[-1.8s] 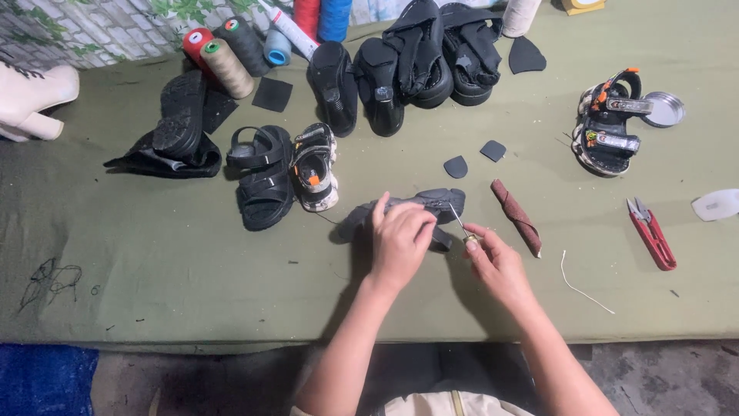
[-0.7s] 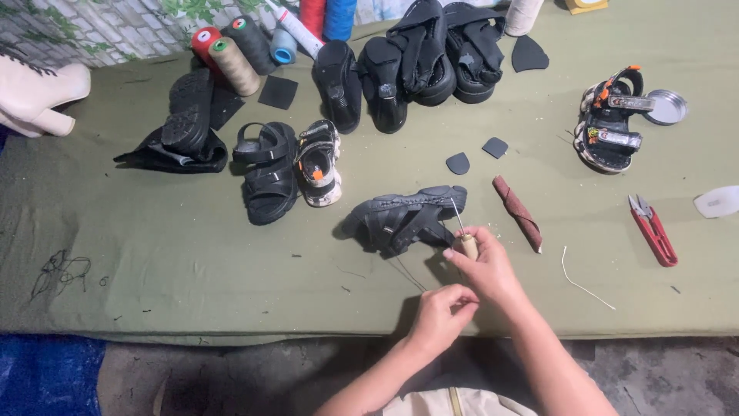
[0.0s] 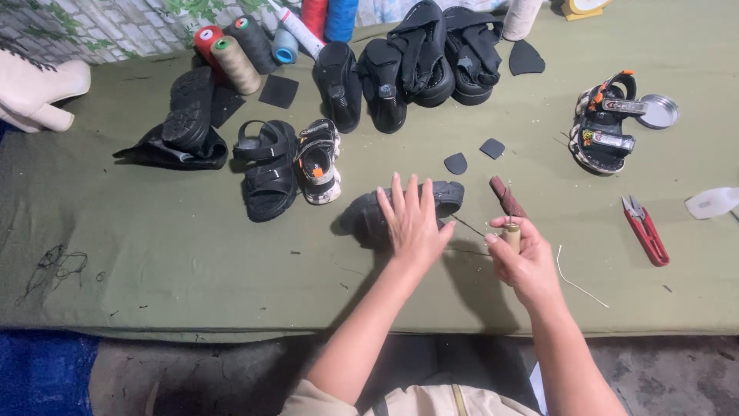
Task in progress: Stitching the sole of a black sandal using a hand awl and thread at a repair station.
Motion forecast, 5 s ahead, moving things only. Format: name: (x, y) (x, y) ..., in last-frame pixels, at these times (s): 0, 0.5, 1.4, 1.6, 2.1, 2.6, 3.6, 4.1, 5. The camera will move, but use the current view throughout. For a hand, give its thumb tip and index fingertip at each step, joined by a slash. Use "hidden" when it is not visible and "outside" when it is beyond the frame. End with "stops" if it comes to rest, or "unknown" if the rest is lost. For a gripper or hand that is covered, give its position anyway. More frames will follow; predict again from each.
black strapped sandal: (404, 210) (407, 208) (424, 240) (427, 239) (420, 238) stops
wooden-handled awl: (510, 231) (556, 224) (611, 225) (616, 227) (620, 237) (587, 246) (463, 242) (465, 242) (462, 247)
black stitching thread: (471, 229) (495, 224) (526, 229) (538, 230) (529, 236) (527, 247) stops
left hand: (449, 223)/(429, 184) (419, 209)/(426, 183) (429, 214)/(437, 207) (428, 214)/(437, 205) (460, 236)/(445, 205) (433, 225)/(437, 207) (436, 221)/(431, 218) stops
right hand: (488, 236)/(493, 222) (530, 225)/(537, 215) (581, 225)/(595, 219) (584, 225)/(597, 220) (584, 237)/(596, 230) (562, 250)/(568, 232) (472, 261)/(466, 245) (475, 263)/(469, 246) (472, 268)/(463, 252)

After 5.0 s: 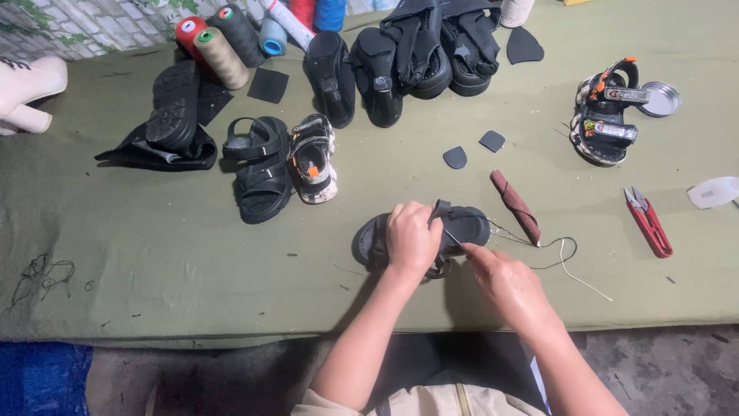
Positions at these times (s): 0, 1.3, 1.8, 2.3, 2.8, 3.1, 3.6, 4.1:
wooden-handled awl: (464, 246) (467, 237) (469, 235) (466, 237) (467, 236) (465, 235) (464, 233) (457, 228)
right hand: (475, 268)/(466, 250) (474, 261)/(468, 245) (478, 257)/(473, 242) (476, 260)/(470, 244) (475, 257)/(470, 241) (473, 256)/(469, 240) (480, 257)/(471, 240) (467, 249)/(462, 232)

